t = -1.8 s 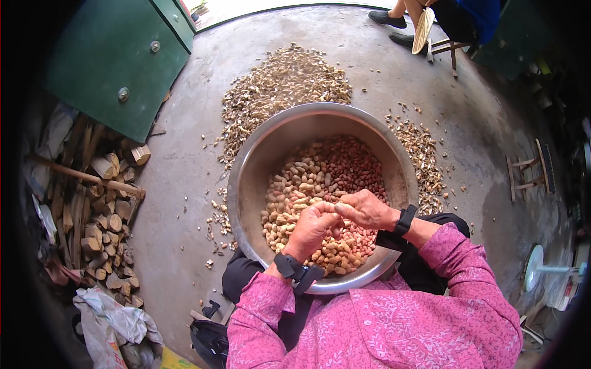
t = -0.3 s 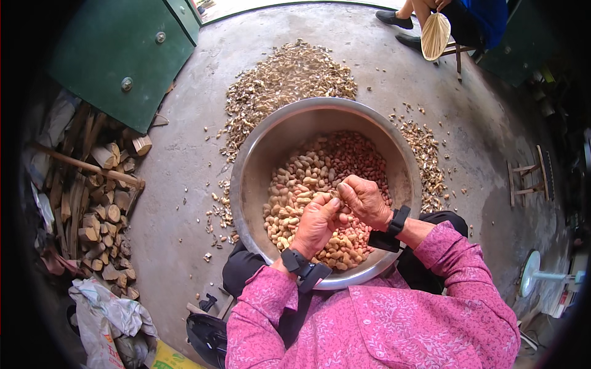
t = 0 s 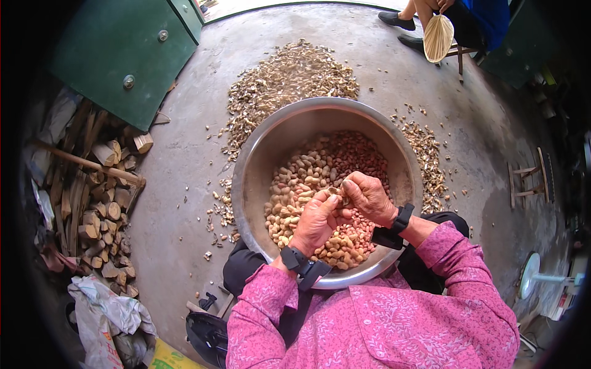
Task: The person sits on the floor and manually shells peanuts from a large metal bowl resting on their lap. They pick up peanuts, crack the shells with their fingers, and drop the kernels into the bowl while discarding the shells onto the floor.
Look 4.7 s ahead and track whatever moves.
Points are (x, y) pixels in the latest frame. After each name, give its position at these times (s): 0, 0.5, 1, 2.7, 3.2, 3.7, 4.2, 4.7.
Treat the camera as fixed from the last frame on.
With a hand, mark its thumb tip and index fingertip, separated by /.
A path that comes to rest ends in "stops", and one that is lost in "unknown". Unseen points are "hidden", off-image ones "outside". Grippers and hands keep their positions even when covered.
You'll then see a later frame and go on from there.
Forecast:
left hand: (334, 196)/(339, 194) (335, 199)/(341, 195) (343, 204)/(349, 196) (318, 188)/(330, 195) (310, 197)/(320, 202) (332, 205)/(335, 204) (325, 205)/(329, 207) (337, 204)/(337, 207)
right hand: (346, 184)/(347, 191) (345, 194)/(349, 197) (345, 199)/(339, 195) (364, 192)/(366, 189) (357, 201)/(358, 198) (353, 199)/(351, 192) (355, 198)/(354, 191) (344, 211)/(341, 201)

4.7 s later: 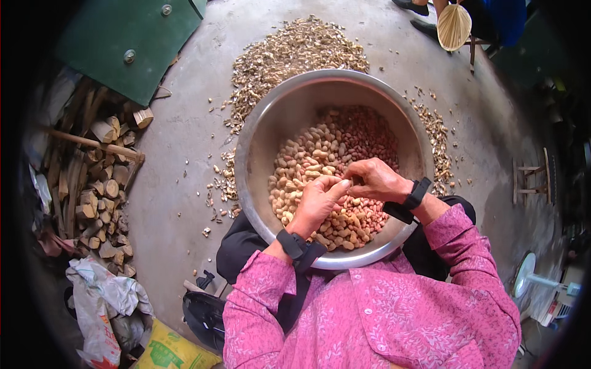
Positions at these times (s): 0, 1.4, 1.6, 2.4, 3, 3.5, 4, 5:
tan peanut pod: hidden (335, 178) (342, 178) (346, 179) (343, 186) (346, 185) (343, 182) (352, 185)
left hand: (345, 182)/(345, 185) (329, 178)/(333, 172) (335, 176)/(341, 176) (343, 181)/(348, 180) (348, 192)/(352, 189) (346, 191)/(352, 189) (342, 186)/(348, 181) (350, 186)/(354, 187)
right hand: (352, 189)/(349, 179) (387, 135)/(387, 141) (394, 126)/(389, 132) (350, 177)/(354, 186) (347, 186)/(355, 190) (351, 184)/(357, 190) (354, 185)/(360, 184) (357, 198)/(364, 192)

